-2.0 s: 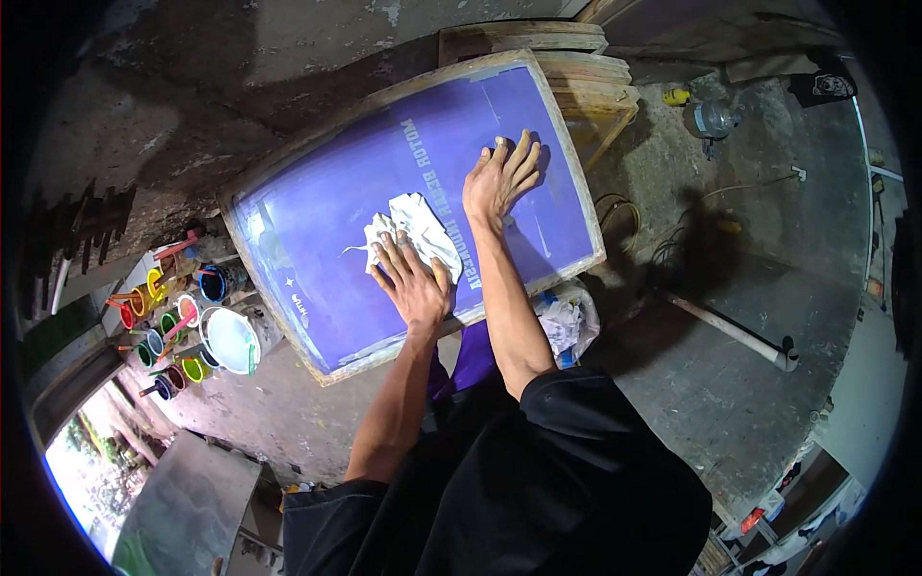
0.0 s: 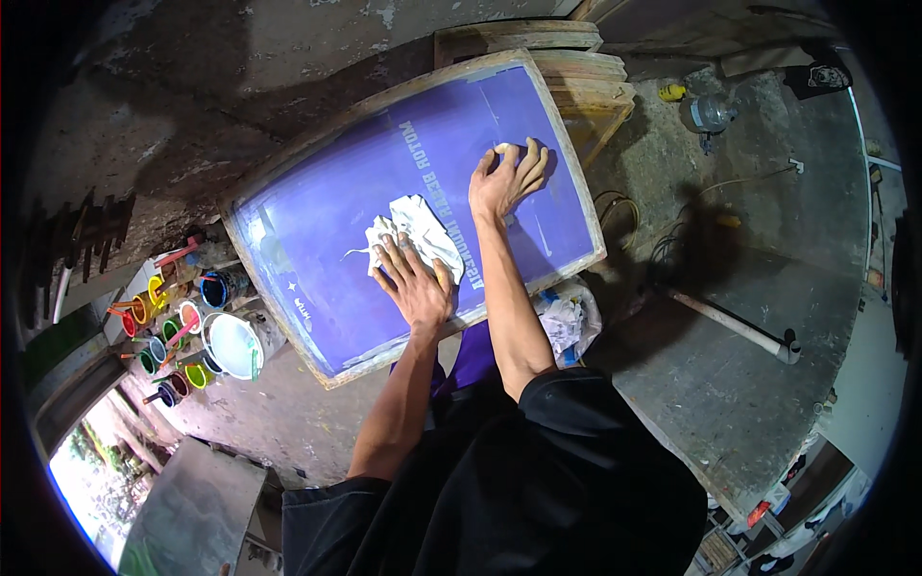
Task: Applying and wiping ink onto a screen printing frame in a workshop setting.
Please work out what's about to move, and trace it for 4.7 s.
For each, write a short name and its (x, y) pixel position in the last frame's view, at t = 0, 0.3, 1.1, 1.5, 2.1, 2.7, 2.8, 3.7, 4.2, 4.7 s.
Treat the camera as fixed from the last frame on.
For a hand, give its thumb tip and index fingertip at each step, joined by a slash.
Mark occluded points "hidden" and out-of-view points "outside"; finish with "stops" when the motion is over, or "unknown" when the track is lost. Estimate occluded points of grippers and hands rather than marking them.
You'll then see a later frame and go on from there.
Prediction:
small piece of clear tape: hidden hidden (503, 137) (508, 148) (500, 143) (629, 268) (642, 283) (635, 328) (642, 299) hidden
right hand: (495, 154)/(503, 141) (500, 144)/(506, 137) (499, 141)/(501, 136) (504, 151)/(507, 149) (503, 146)/(507, 137) (625, 259)/(628, 259) (632, 281)/(634, 282) (645, 319)/(636, 323) (642, 301)/(642, 306) (645, 258)/(646, 251)

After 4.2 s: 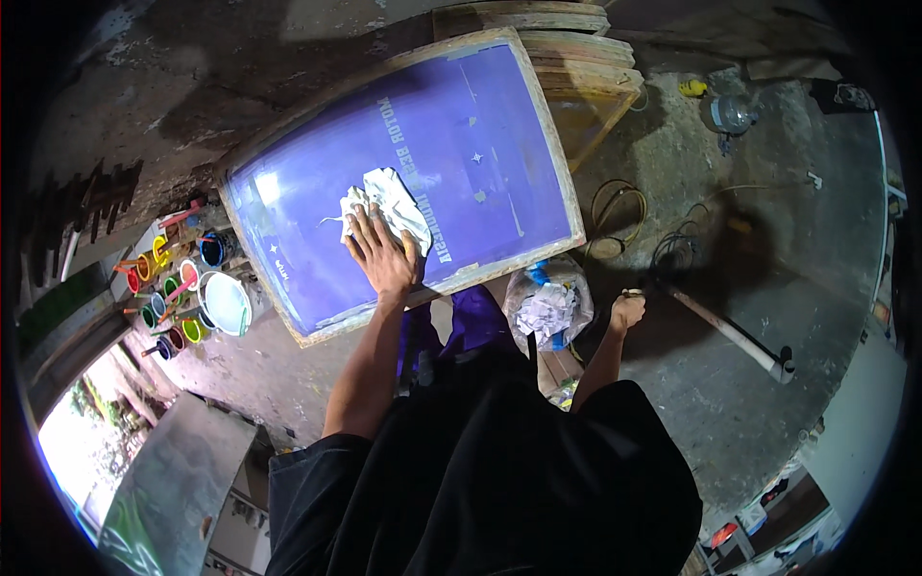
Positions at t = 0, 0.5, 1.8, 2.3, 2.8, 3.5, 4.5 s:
right hand: (631, 294)/(630, 299) (637, 250)/(639, 243) (465, 124)/(478, 101) (464, 125)/(476, 102) (472, 124)/(478, 108) (472, 123)/(479, 113) (479, 138)/(481, 122)

